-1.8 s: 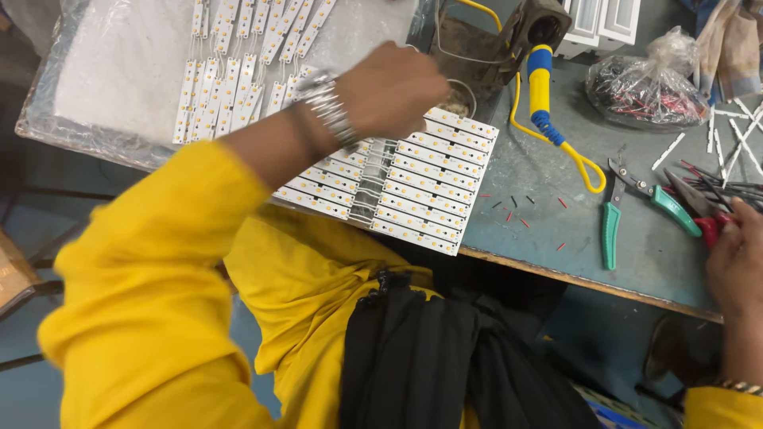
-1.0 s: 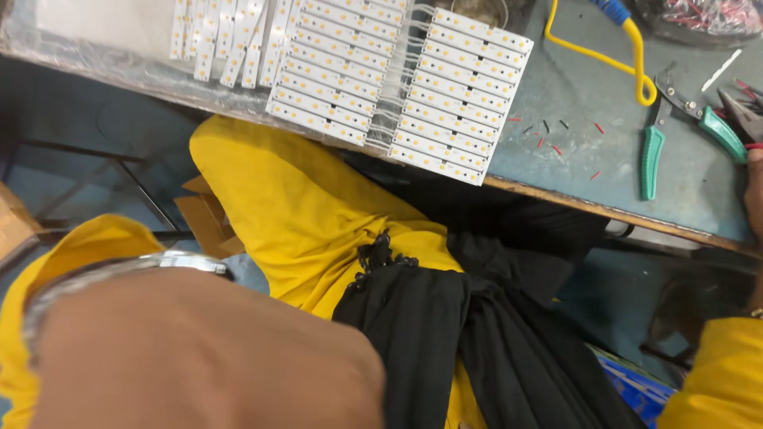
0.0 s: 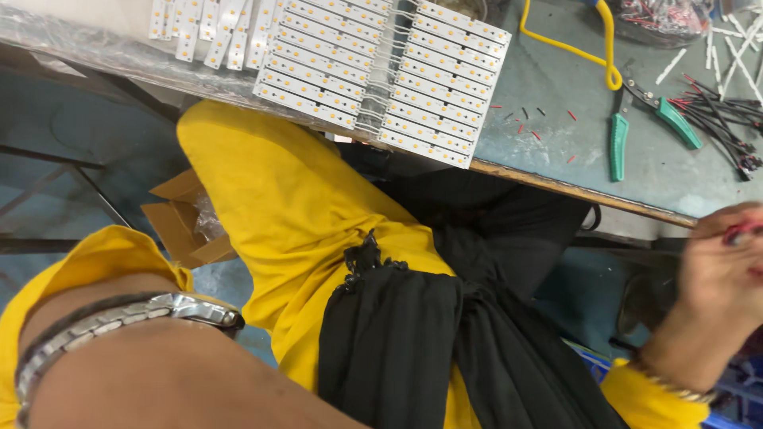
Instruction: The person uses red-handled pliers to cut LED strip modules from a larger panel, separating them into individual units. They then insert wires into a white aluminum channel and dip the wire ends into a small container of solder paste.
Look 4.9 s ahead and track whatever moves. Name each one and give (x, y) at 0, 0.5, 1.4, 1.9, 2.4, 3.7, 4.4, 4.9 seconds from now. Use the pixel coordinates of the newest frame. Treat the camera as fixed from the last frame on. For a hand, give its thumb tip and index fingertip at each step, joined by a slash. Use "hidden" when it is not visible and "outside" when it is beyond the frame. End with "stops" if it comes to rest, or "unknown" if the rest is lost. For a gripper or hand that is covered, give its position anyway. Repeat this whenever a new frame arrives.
red-handled pliers: (742, 231) (599, 229) (484, 224) (481, 236) (483, 254) stops
wired white LED strip panel: (381, 67) (381, 67) (373, 63) (370, 105) (373, 115) (367, 109) stops
left hand: outside (234, 413)/(277, 408) (400, 128)/(446, 144) (422, 178)/(436, 168) (433, 208)/(448, 209) (422, 192)/(427, 185) (433, 194)/(436, 193) (439, 192)/(443, 182)
right hand: (749, 220)/(731, 207) (568, 272)/(574, 225) (468, 274)/(460, 222) (467, 284)/(462, 230) (470, 293)/(464, 246) (473, 298)/(466, 258) stops

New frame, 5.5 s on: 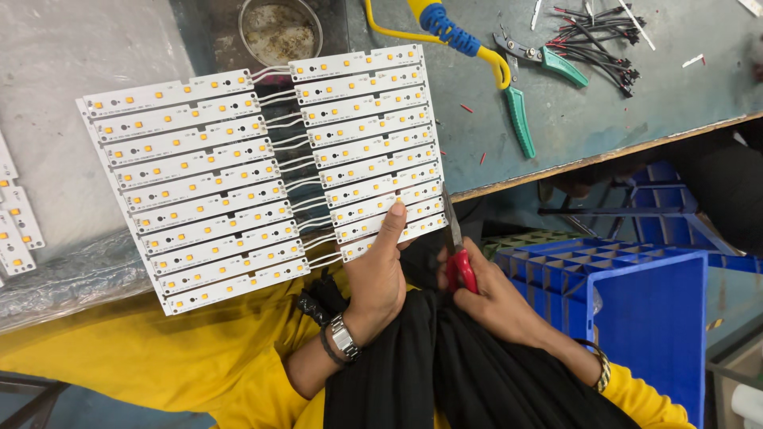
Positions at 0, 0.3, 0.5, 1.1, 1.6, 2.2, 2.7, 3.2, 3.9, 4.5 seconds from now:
red-handled pliers: (458, 250) (458, 250) (457, 251) (454, 247) (458, 247) (456, 243) (458, 242) (450, 237) (450, 231) (449, 227)
wired white LED strip panel: (284, 174) (283, 172) (278, 170) (267, 174) (273, 175) (270, 179) (270, 180) (270, 177) stops
left hand: (397, 212)/(386, 194) (395, 209)/(388, 194) (390, 212)/(378, 193) (374, 207)/(363, 188) (379, 202)/(371, 183) (377, 199)/(370, 181) (378, 199)/(371, 183) (375, 197)/(367, 180) (375, 194)/(368, 179) (371, 192)/(367, 177)
right hand: (461, 297)/(442, 258) (462, 298)/(442, 261) (462, 301)/(441, 264) (458, 291)/(442, 262) (465, 298)/(441, 263) (459, 290)/(440, 258) (464, 291)/(444, 258) (453, 284)/(442, 253) (453, 270)/(452, 242) (458, 263)/(457, 237)

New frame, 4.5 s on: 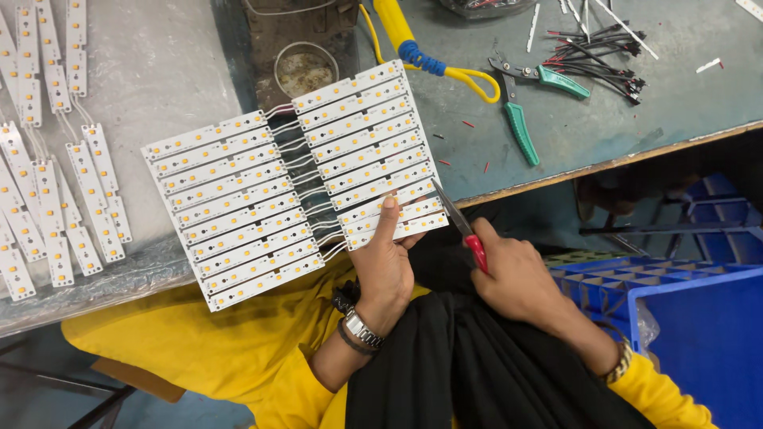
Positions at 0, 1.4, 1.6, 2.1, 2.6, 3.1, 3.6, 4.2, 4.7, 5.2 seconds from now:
red-handled pliers: (469, 236) (480, 189) (480, 181) (478, 180) (482, 183) (484, 210) (479, 207) (473, 188) stops
wired white LED strip panel: (303, 187) (314, 159) (310, 158) (301, 157) (308, 154) (312, 161) (299, 167) (303, 165) stops
left hand: (390, 202)/(387, 189) (400, 195)/(430, 204) (404, 189)/(459, 220) (420, 190)/(417, 159) (389, 150)/(404, 134) (378, 125)/(382, 112) (373, 134)/(381, 120) (378, 132)/(387, 119) stops
right hand: (479, 271)/(477, 245) (511, 233)/(476, 213) (513, 224)/(476, 205) (510, 226)/(473, 203) (508, 229)/(476, 206) (502, 256)/(475, 227) (491, 254)/(461, 215) (481, 229)/(472, 210) (493, 236)/(459, 209) (490, 230)/(458, 204)

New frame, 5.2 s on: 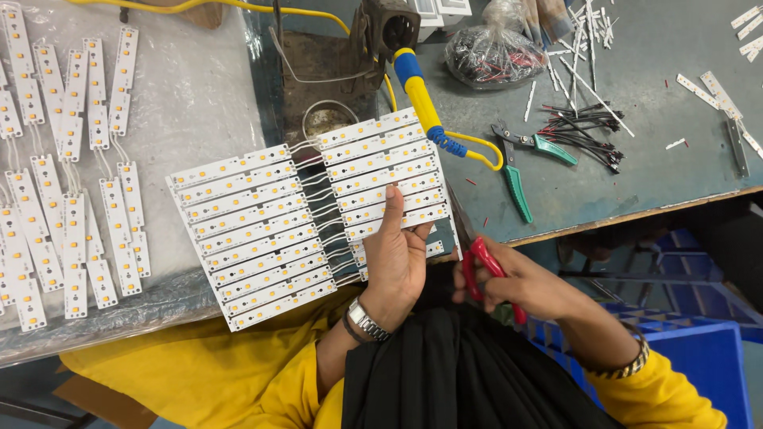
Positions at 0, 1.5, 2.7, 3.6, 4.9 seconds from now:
red-handled pliers: (475, 248) (461, 228) (466, 243) (452, 229) (455, 226)
wired white LED strip panel: (315, 214) (300, 210) (309, 207) (293, 211) (299, 209)
left hand: (391, 194)/(397, 179) (380, 186)/(381, 174) (386, 185)/(385, 172) (377, 185)/(377, 173) (377, 180)/(369, 166)
right hand: (487, 293)/(457, 263) (464, 263)/(466, 242) (475, 289)/(459, 264) (458, 262)/(463, 237) (464, 267)/(459, 241)

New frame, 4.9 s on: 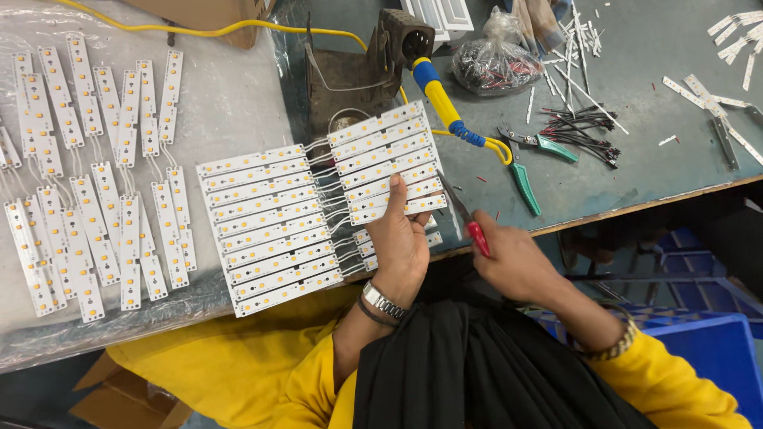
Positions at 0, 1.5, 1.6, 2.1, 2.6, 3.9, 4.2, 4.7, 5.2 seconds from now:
red-handled pliers: (470, 223) (474, 223) (477, 216) (487, 215) (486, 216) (481, 240) (477, 233) (481, 229) (475, 225)
wired white LED strip panel: (324, 211) (335, 204) (335, 199) (344, 197) (344, 197) (348, 223) (351, 220) (345, 219) (336, 217)
left hand: (397, 181)/(387, 169) (400, 188)/(409, 180) (401, 192)/(417, 187) (381, 194)/(385, 184) (418, 228)/(416, 196) (417, 167)/(403, 141) (419, 164)/(405, 140) (408, 161)/(405, 141) (395, 149)/(393, 137)
right hand: (481, 260)/(474, 236) (499, 262)/(469, 244) (504, 256)/(472, 238) (516, 256)/(482, 235) (514, 256)/(481, 236) (490, 284)/(465, 252) (482, 275)/(461, 246) (493, 273)/(464, 252) (481, 265)/(463, 239)

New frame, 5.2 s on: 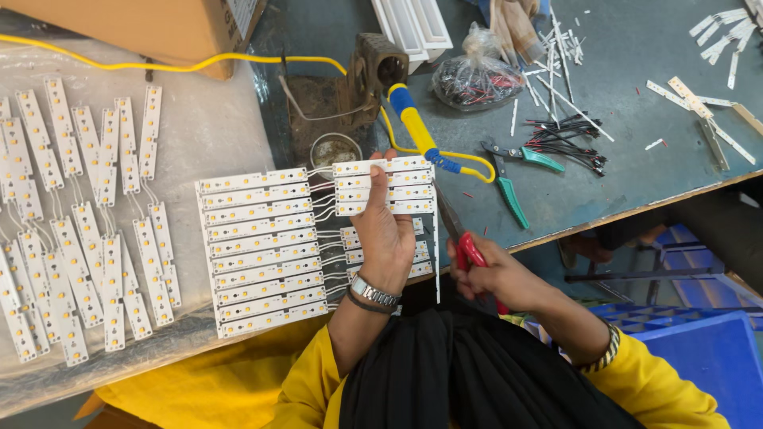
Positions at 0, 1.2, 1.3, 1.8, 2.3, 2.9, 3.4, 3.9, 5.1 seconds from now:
red-handled pliers: (463, 242) (464, 242) (459, 240) (449, 239) (447, 243) (446, 243) (439, 241) (444, 242) (444, 235)
wired white LED strip panel: (320, 243) (308, 246) (309, 248) (308, 250) (303, 254) (301, 255) (295, 256) (296, 254) (305, 254)
left hand: (377, 170)/(376, 157) (374, 174)/(365, 152) (377, 175)/(367, 154) (377, 179)/(364, 157) (374, 180)/(360, 158) (372, 180)/(358, 157) (366, 184)/(354, 164) (362, 179)/(356, 161) (362, 176)/(354, 160)
right hand: (470, 282)/(451, 256) (482, 286)/(448, 248) (472, 286)/(439, 247) (450, 280)/(426, 243) (450, 283)/(428, 249) (447, 276)/(433, 249) (436, 264)/(441, 241) (449, 289)/(429, 260) (447, 273)/(439, 253)

